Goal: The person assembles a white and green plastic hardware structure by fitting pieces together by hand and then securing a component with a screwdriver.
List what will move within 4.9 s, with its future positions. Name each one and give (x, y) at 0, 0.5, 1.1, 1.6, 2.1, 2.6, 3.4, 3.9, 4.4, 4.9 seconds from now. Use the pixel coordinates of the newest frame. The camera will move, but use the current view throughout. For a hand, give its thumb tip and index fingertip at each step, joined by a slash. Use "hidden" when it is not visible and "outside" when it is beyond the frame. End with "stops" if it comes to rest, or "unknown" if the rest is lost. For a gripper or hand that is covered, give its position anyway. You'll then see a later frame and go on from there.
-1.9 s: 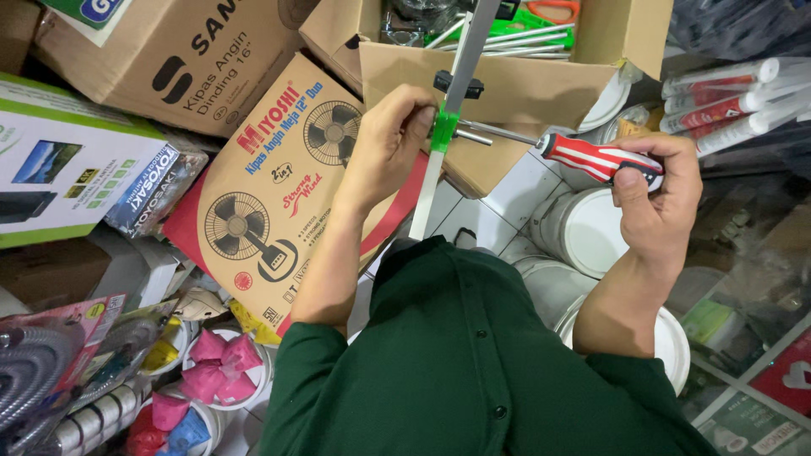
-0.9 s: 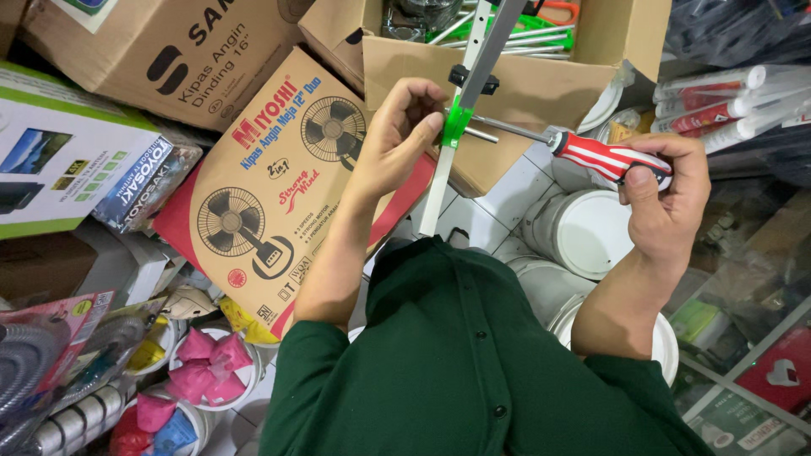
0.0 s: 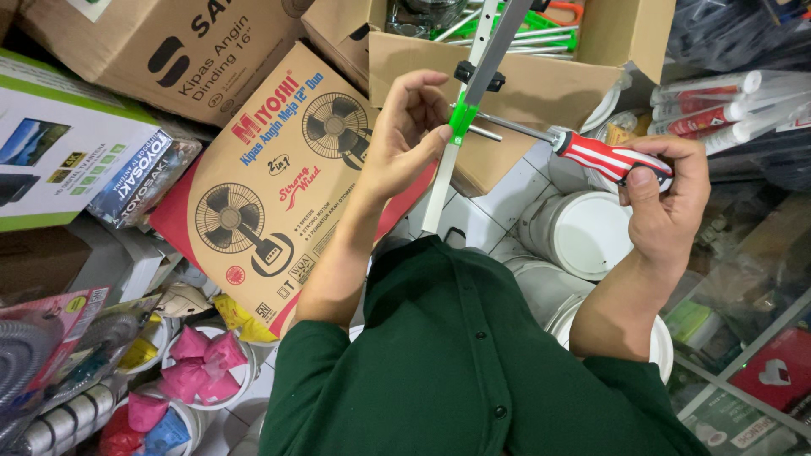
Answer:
stars-and-stripes screwdriver: (582, 149) (583, 148) (590, 154) (594, 154) (600, 155) (615, 163) (618, 165) (614, 159) (613, 158) (601, 157)
white metal bar frame with green connector: (464, 114) (464, 112) (475, 120) (478, 123) (486, 125) (506, 132) (509, 134) (509, 134) (503, 132) (503, 132)
left hand: (448, 136)/(442, 92) (445, 118)/(447, 87) (462, 115)/(463, 110) (464, 119)/(462, 114) (472, 123)/(472, 116) (499, 129)/(494, 119) (480, 112)/(484, 108) (491, 97)/(487, 97) (473, 66)/(468, 56) (480, 26)/(482, 25)
right hand: (639, 168)/(647, 156) (641, 166)/(647, 154) (646, 172)/(648, 160) (656, 171)/(657, 159) (659, 165)/(661, 158) (673, 175)/(673, 167) (672, 176)/(671, 167) (670, 175)/(659, 165) (603, 214)/(587, 172) (570, 203)/(565, 171)

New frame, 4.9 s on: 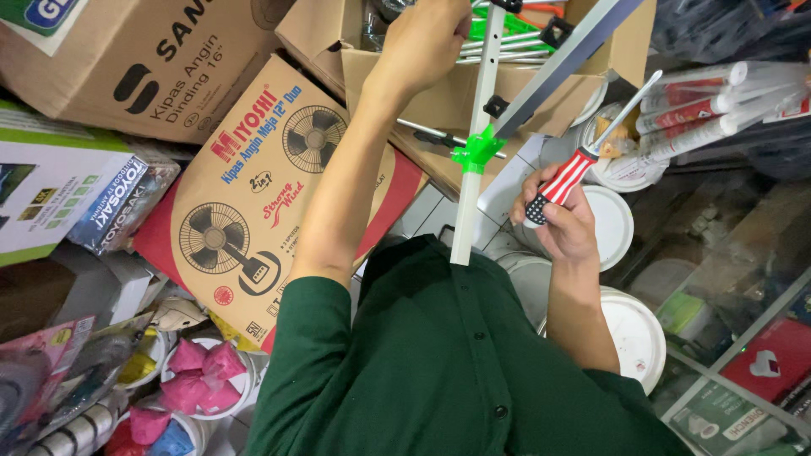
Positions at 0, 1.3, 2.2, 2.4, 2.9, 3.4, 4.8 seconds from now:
stars-and-stripes screwdriver: (580, 162) (524, 194) (522, 183) (532, 175) (551, 167) (549, 169) (541, 168)
white metal bar frame with green connector: (479, 144) (438, 131) (430, 130) (431, 129) stops
left hand: (453, 33)/(455, 32) (447, 152)/(422, 134) (441, 153)/(417, 138) (444, 156)/(418, 137) (441, 155)/(425, 140) stops
right hand: (552, 209)/(546, 176) (537, 226)/(555, 196) (535, 213)/(551, 184) (549, 207)/(567, 174) (583, 198)/(609, 161) (596, 184)/(611, 154) (600, 177)/(602, 158)

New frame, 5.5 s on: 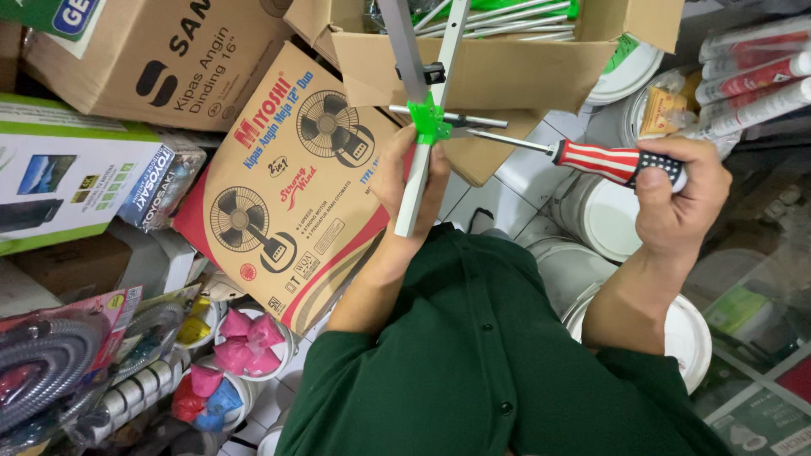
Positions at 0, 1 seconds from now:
stars-and-stripes screwdriver: (577, 155) (552, 153)
right hand: (646, 170)/(647, 152) (615, 165)/(617, 149)

